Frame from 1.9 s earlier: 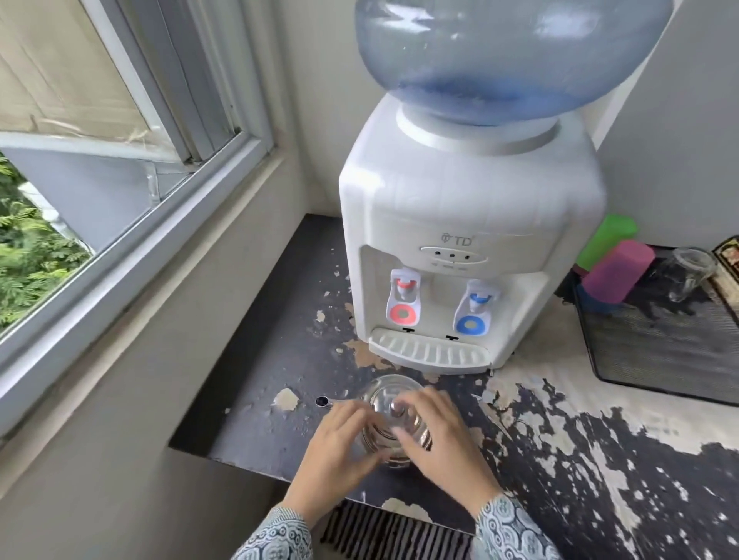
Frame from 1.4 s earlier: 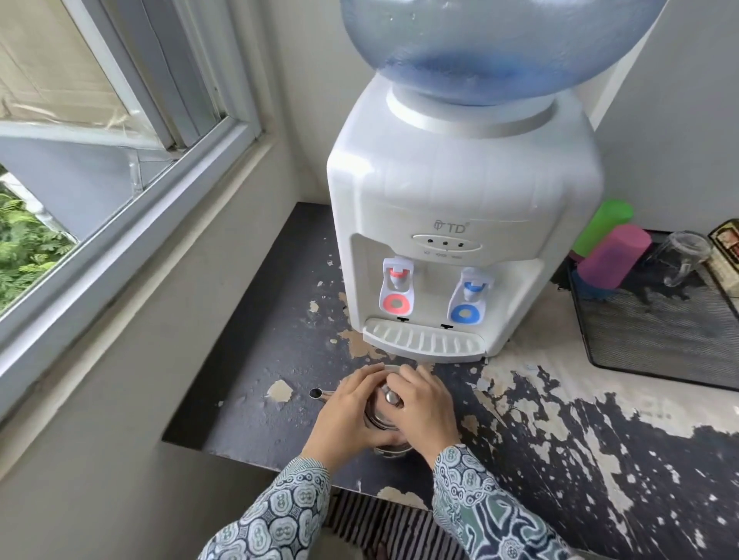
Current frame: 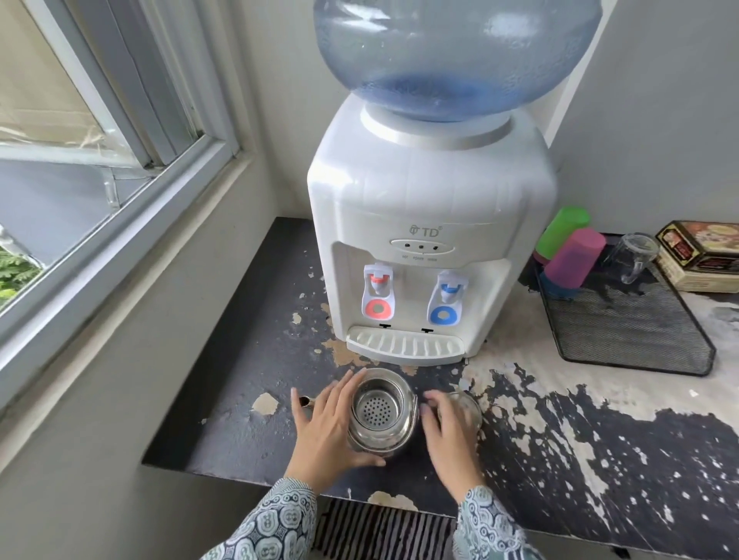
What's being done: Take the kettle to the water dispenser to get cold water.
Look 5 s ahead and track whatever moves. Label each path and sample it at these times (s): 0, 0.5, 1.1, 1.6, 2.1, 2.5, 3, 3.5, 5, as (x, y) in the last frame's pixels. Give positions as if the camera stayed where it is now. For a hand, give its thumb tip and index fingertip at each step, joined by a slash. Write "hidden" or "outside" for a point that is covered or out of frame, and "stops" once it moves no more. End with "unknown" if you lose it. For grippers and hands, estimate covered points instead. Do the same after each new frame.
steel kettle: (380, 416) (436, 365) (440, 342) (450, 346) (444, 341) (444, 344) stops
left hand: (389, 467)/(358, 368) (454, 390)/(409, 329) (465, 351)/(419, 303) (467, 352)/(414, 297) (461, 348)/(414, 301) (459, 350)/(421, 309) (460, 349)/(421, 310) (462, 348)/(424, 312) (462, 353)/(425, 318)
right hand: (424, 406)/(423, 393) (472, 359)/(463, 345) (449, 318)/(455, 324) (500, 296)/(473, 309) (464, 329)/(464, 313) (464, 328)/(462, 318) (462, 333)/(463, 319) (468, 330)/(465, 317) (492, 293)/(479, 316)

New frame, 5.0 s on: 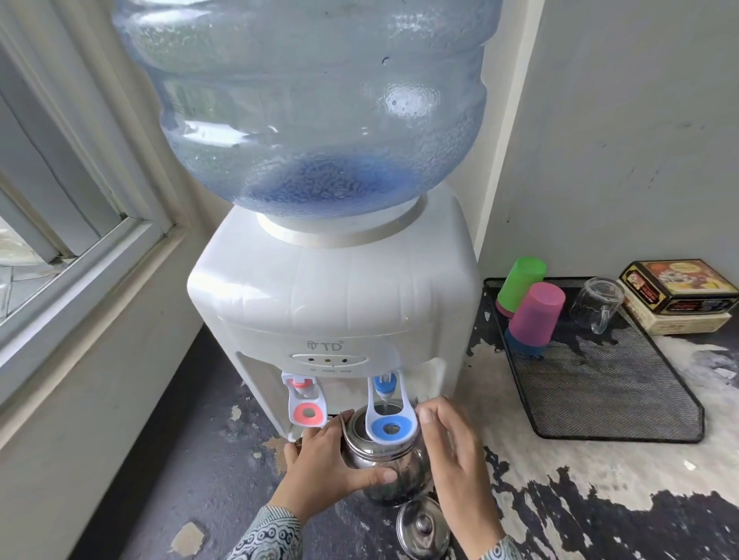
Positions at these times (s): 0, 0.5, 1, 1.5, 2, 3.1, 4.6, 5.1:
steel kettle: (387, 460) (387, 460) (382, 462) (384, 461) (351, 511) (318, 534) (308, 542) (317, 543)
steel kettle lid with knob: (423, 529) (423, 529) (423, 529) (423, 529) (423, 529) (394, 489) (314, 522) (321, 529)
blue dispenser tap lever: (390, 427) (390, 429) (388, 441) (385, 413) stops
left hand: (401, 475)/(368, 414) (401, 475)/(369, 419) (400, 477)/(369, 411) (402, 492)/(358, 408) outside/(320, 460) outside/(286, 483) outside/(302, 488) outside/(329, 498)
right hand: (420, 408)/(413, 431) (406, 418)/(410, 438) (403, 434)/(409, 447) (395, 436)/(437, 419) (382, 510)/(386, 469) (391, 497)/(400, 477) (310, 529)/(321, 491) outside/(337, 513)

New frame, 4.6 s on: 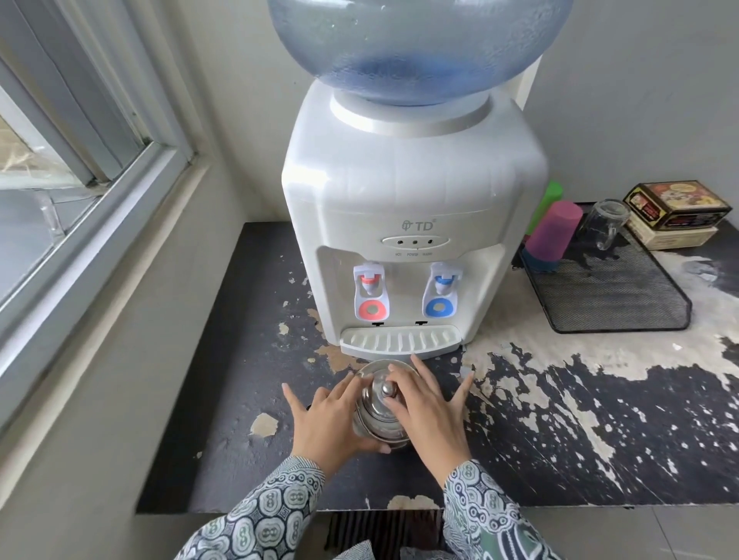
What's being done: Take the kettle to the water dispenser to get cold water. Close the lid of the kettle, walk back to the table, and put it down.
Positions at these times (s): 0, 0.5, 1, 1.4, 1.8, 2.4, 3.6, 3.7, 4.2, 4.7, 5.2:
steel kettle: (382, 409) (390, 409) (390, 409) (388, 410) (386, 413) (528, 455) outside outside outside hidden hidden
steel kettle lid with knob: (387, 393) (393, 397) (390, 390) (389, 393) (387, 398) (534, 435) outside outside outside hidden hidden
left hand: (394, 447)/(369, 373) (401, 468)/(394, 378) (404, 428)/(400, 372) (388, 404)/(388, 369) (388, 365)/(360, 397) (549, 378)/(503, 416) outside outside outside unknown
right hand: (383, 399)/(387, 372) (400, 439)/(403, 387) (392, 409)/(407, 393) (396, 388)/(402, 384) (390, 387)/(415, 400) (573, 406)/(564, 447) outside outside outside unknown

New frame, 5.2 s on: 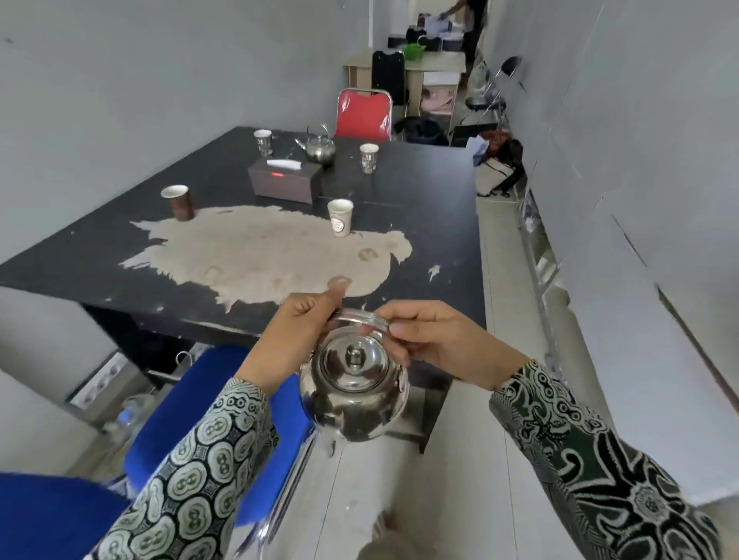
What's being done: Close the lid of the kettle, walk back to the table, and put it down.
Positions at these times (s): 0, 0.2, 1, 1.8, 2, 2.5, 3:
steel kettle: (354, 388) (380, 306) (387, 165) (295, 145) (285, 169) (273, 201) (269, 198)
steel kettle lid with knob: (354, 360) (378, 282) (377, 152) (282, 135) (274, 161) (264, 196) (263, 191)
left hand: (344, 282)/(321, 327) (366, 225)/(347, 256) (381, 166)/(378, 163) (298, 164)/(283, 137) (288, 185)/(274, 165) (281, 223)/(269, 199) (283, 216)/(266, 202)
right hand: (384, 330)/(363, 338) (402, 261)/(387, 264) (375, 139)/(371, 137) (280, 114)/(278, 110) (271, 147)/(267, 144) (268, 187)/(261, 188) (282, 198)/(275, 203)

